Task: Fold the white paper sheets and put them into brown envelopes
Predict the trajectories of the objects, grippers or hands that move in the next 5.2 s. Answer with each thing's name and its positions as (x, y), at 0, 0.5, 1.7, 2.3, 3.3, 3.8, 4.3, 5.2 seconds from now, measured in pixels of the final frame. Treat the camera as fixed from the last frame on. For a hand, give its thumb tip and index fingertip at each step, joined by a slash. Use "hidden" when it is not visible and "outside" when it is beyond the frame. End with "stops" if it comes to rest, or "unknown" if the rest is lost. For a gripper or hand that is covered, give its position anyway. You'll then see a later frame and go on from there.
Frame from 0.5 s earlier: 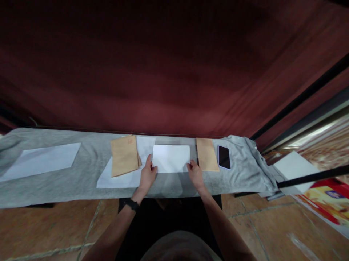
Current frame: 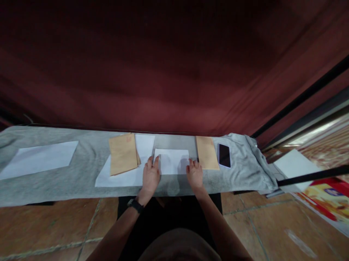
left hand: (156, 169)/(158, 157) (169, 163)/(170, 154) (174, 178)/(176, 167) (176, 181)/(172, 167) (171, 175)/(171, 164) (172, 164)/(173, 155) (168, 161)/(165, 151) (168, 162)/(166, 153)
right hand: (189, 166)/(188, 160) (171, 160)/(171, 154) (176, 176)/(177, 166) (182, 179)/(187, 167) (176, 175)/(177, 164) (176, 174)/(177, 164) (176, 174)/(177, 164) (171, 160)/(173, 152)

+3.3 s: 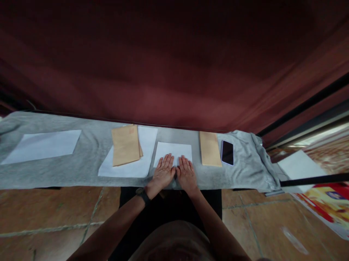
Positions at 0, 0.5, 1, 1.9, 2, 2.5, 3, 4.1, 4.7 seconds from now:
left hand: (172, 169)/(173, 158) (174, 158)/(175, 149) (170, 155)/(168, 145) (170, 156)/(169, 147) (170, 156)/(168, 147) (170, 156)/(166, 146) (169, 155)/(165, 146) (172, 172)/(176, 161) (169, 168)/(169, 158)
right hand: (177, 169)/(179, 159) (178, 168)/(179, 159) (177, 169)/(179, 158) (173, 154)/(175, 146) (174, 154)/(177, 146) (179, 156)/(185, 148) (183, 160)/(189, 152) (171, 167)/(172, 158) (173, 167)/(176, 157)

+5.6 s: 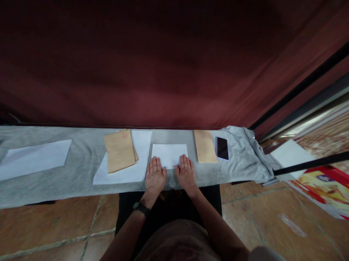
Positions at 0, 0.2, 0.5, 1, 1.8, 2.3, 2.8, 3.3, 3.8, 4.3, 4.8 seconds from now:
left hand: (164, 169)/(158, 159) (163, 169)/(157, 159) (163, 169)/(156, 159) (163, 169)/(156, 159) (162, 170)/(158, 160) (166, 164)/(168, 154) (166, 160)/(166, 151) (166, 159)/(162, 150) (165, 159)/(159, 151) (164, 161)/(156, 153) (165, 161)/(156, 153)
right hand: (176, 167)/(181, 157) (178, 167)/(184, 158) (180, 168)/(186, 158) (181, 169)/(187, 159) (183, 168)/(188, 159) (167, 161)/(167, 154) (171, 159)/(171, 151) (174, 159)/(178, 150) (178, 160)/(184, 151) (181, 162)/(187, 153) (182, 163)/(189, 155)

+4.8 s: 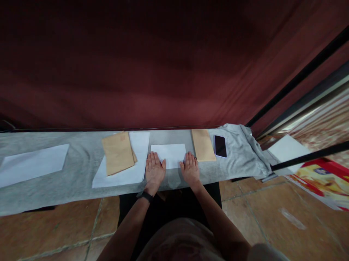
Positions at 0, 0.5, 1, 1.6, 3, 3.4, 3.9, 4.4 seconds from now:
left hand: (163, 161)/(155, 153) (164, 162)/(155, 153) (163, 161)/(155, 153) (165, 161)/(161, 152) (164, 154)/(159, 146) (164, 154)/(159, 146) (164, 154)/(157, 146) (164, 158)/(156, 150)
right hand: (181, 163)/(187, 154) (182, 164)/(188, 155) (183, 164)/(188, 155) (183, 163)/(185, 153) (175, 153)/(180, 145) (175, 153)/(181, 146) (177, 154)/(183, 146) (178, 155)/(184, 147)

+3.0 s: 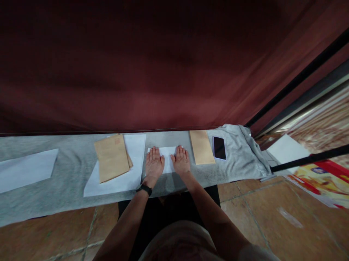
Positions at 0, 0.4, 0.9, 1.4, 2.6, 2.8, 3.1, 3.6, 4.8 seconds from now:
left hand: (161, 158)/(156, 149) (161, 158)/(156, 149) (161, 158)/(154, 149) (161, 161)/(152, 153) (164, 174)/(163, 164) (170, 175)/(169, 165) (170, 174)/(170, 164) (174, 172)/(170, 161) (163, 174)/(165, 174)
right hand: (172, 156)/(178, 148) (173, 156)/(179, 148) (175, 157)/(181, 148) (176, 158)/(182, 149) (181, 165)/(184, 156) (184, 165)/(184, 158) (185, 161)/(185, 160) (181, 161)/(181, 162) (186, 164)/(184, 157)

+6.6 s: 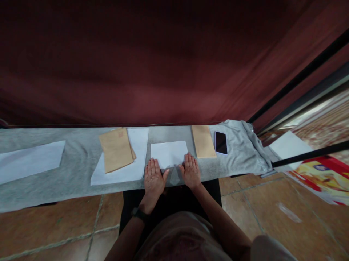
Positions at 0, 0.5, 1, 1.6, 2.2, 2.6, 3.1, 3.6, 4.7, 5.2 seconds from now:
left hand: (169, 169)/(158, 160) (167, 168)/(161, 159) (170, 166)/(172, 156) (167, 160)/(165, 151) (165, 160)/(159, 151) (164, 161)/(157, 152) (163, 162)/(155, 152) (163, 162)/(155, 152) (169, 154)/(169, 146) (168, 152)/(164, 144)
right hand: (180, 165)/(186, 155) (180, 165)/(184, 154) (171, 163)/(170, 154) (173, 159)/(176, 149) (176, 158)/(182, 149) (177, 159)/(184, 149) (179, 160)/(185, 150) (179, 160)/(186, 150) (170, 152)/(171, 145) (173, 150)/(177, 143)

